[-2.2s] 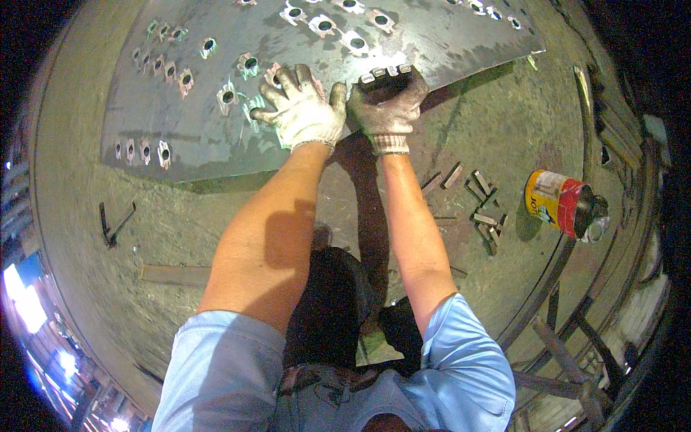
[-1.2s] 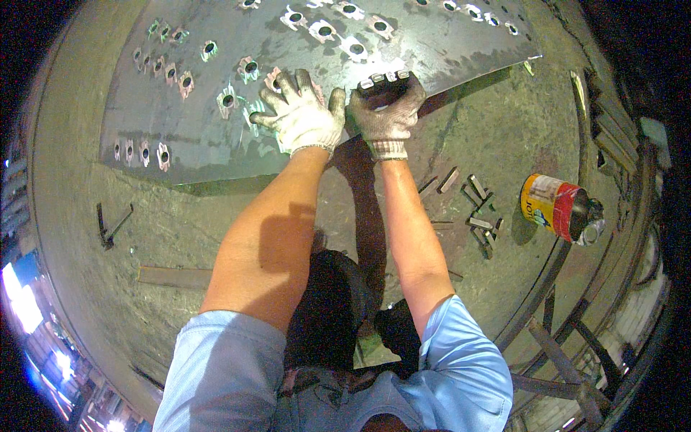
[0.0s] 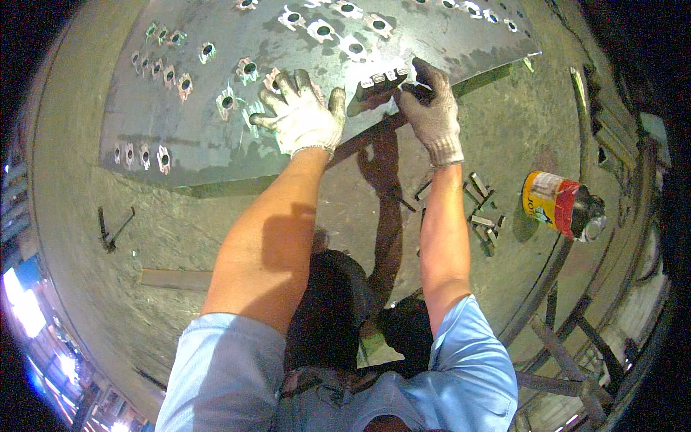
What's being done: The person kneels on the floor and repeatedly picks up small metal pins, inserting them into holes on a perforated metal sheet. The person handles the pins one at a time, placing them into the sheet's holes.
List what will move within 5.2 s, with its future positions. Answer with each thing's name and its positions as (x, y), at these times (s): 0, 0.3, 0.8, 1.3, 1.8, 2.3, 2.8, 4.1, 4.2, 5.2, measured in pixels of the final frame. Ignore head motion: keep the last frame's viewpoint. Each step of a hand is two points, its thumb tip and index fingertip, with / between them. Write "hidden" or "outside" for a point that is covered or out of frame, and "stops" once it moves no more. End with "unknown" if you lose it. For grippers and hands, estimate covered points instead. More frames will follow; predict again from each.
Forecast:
steel stamp pin: (379, 81) (379, 81) (376, 73) (439, 131) (437, 146) (434, 147) (426, 144) (420, 155) (421, 154) hidden
right hand: (401, 93)/(414, 64) (387, 91)/(386, 58) (374, 78)/(378, 57) (416, 126)/(445, 120) (420, 145)/(436, 128) (415, 146)/(435, 130) (407, 143)/(426, 127) (433, 131)/(429, 123) (433, 132)/(431, 123) (578, 200)/(588, 195)

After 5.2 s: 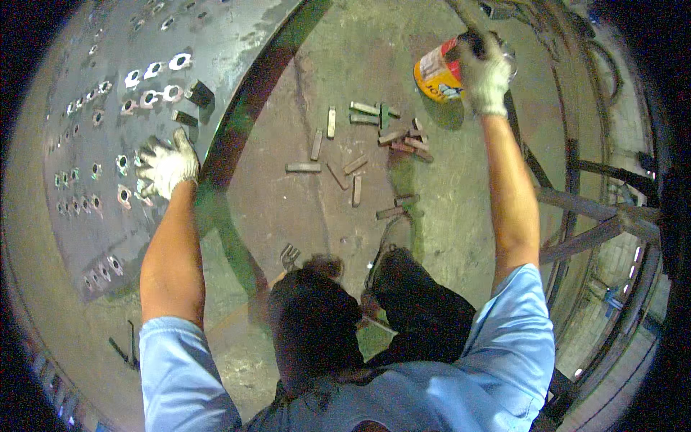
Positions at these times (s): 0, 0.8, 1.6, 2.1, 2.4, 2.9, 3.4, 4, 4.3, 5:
steel stamp pin: (364, 119) (364, 119) (364, 119) (364, 119) (357, 114) hidden hidden hidden (355, 166) (382, 147)
bunch of steel stamp pins: (356, 191) (356, 191) (351, 151) (332, 113) (338, 118) stops
right hand: (454, 43)/(463, 33) (365, 194)/(367, 188) (350, 157)/(362, 147) (321, 123)/(337, 110) (362, 114)/(370, 106) (327, 119)/(354, 106) (351, 120)/(345, 98) (365, 159)/(364, 157) (369, 163)/(365, 158) (363, 157)/(363, 138)

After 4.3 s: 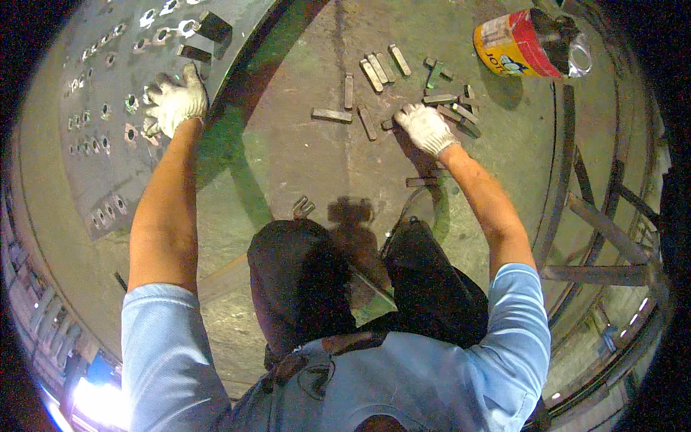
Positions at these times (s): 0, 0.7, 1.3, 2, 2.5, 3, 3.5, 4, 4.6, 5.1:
steel stamp pin: (391, 123) (419, 101) (388, 89) (342, 13) stops
steel stamp pin: (371, 76) (371, 76) (371, 76) (371, 76) (367, 68) (382, 103) (411, 115) (401, 114) (400, 122) (388, 73)
bunch of steel stamp pins: (381, 68) (381, 68) (381, 68) (381, 63) (380, 60) (403, 79) (440, 92) (431, 92) (426, 97) (402, 95)
right hand: (407, 122)/(404, 116) (401, 114)/(405, 91) (386, 112)/(395, 87) (363, 56)/(390, 46) (364, 75)/(376, 64) (374, 106)/(406, 68) (395, 115)/(434, 82) (395, 112)/(430, 79) (396, 113)/(425, 83) (401, 101)/(401, 62)

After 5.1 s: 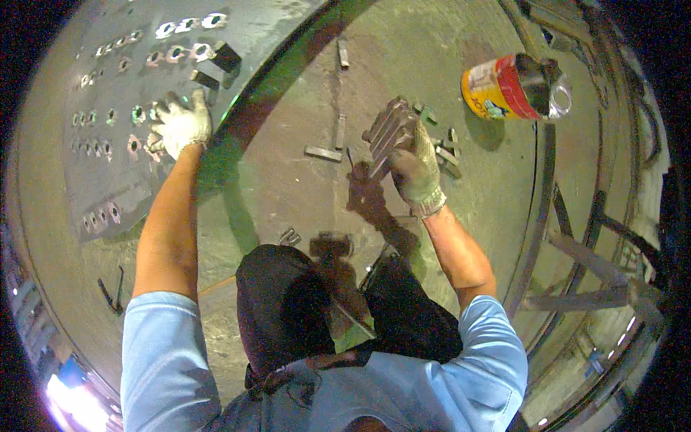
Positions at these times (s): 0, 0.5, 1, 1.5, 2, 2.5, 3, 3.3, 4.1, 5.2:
steel stamp pin: (380, 121) (281, 32) (242, 30) stops
bunch of steel stamp pins: (391, 140) (303, 48) (316, 68) (336, 84) (356, 101) (374, 106) (379, 104) (377, 103) (552, 73) hidden
right hand: (389, 146)/(392, 109) (298, 24)/(293, 32) (298, 42)/(305, 40) (259, 51)/(277, 43) (353, 76)/(343, 80) (369, 85)/(359, 88) (375, 85)/(365, 86) (373, 84)/(362, 85) (561, 69)/(549, 58) (422, 169)/(430, 155)

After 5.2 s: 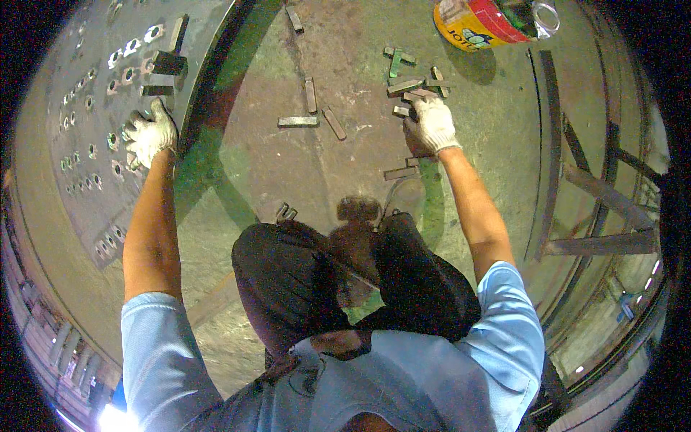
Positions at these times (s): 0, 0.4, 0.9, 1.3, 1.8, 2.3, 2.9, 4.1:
bunch of three steel stamp pins: (419, 99) (412, 102) (407, 104) (413, 101) (413, 107) (421, 101) (378, 70) hidden
right hand: (411, 116)/(416, 99) (417, 114)/(426, 88) (402, 120)/(420, 89) (397, 118)/(426, 71) (460, 91)/(428, 88) (446, 82)/(426, 85) (413, 41)/(385, 46) outside

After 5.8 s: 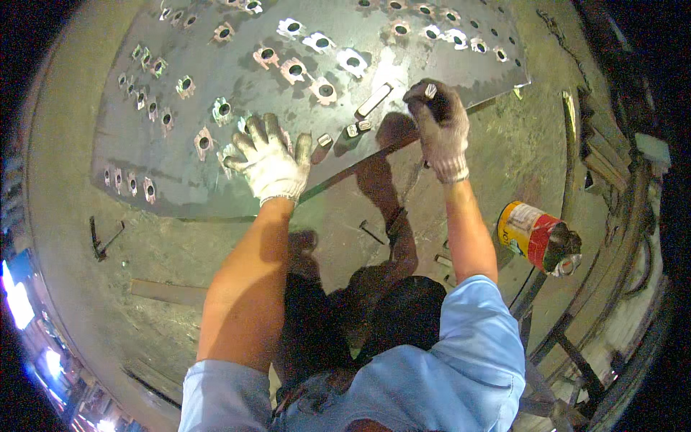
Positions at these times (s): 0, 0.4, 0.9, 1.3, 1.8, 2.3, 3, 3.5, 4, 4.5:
steel stamp pin: (374, 100) (374, 100) (390, 91) (384, 117) (390, 111) (397, 107) (432, 77) (427, 79) hidden hidden
steel stamp pin: (430, 92) (420, 72) (431, 72) (431, 72) (431, 72) (431, 72) (431, 72) (431, 72) hidden hidden
steel stamp pin: (397, 220) (397, 220) (397, 220) (397, 220) (397, 220) (397, 220) (397, 220) (397, 220) (397, 220) (379, 223)
right hand: (416, 104)/(423, 84) (420, 79)/(428, 65) (375, 94)/(392, 91) (385, 126)/(388, 109) (389, 124)/(387, 107) (393, 122)/(395, 105) (419, 81)/(430, 69) (436, 150)/(450, 150) (403, 210)/(415, 211) (365, 231)/(380, 215)

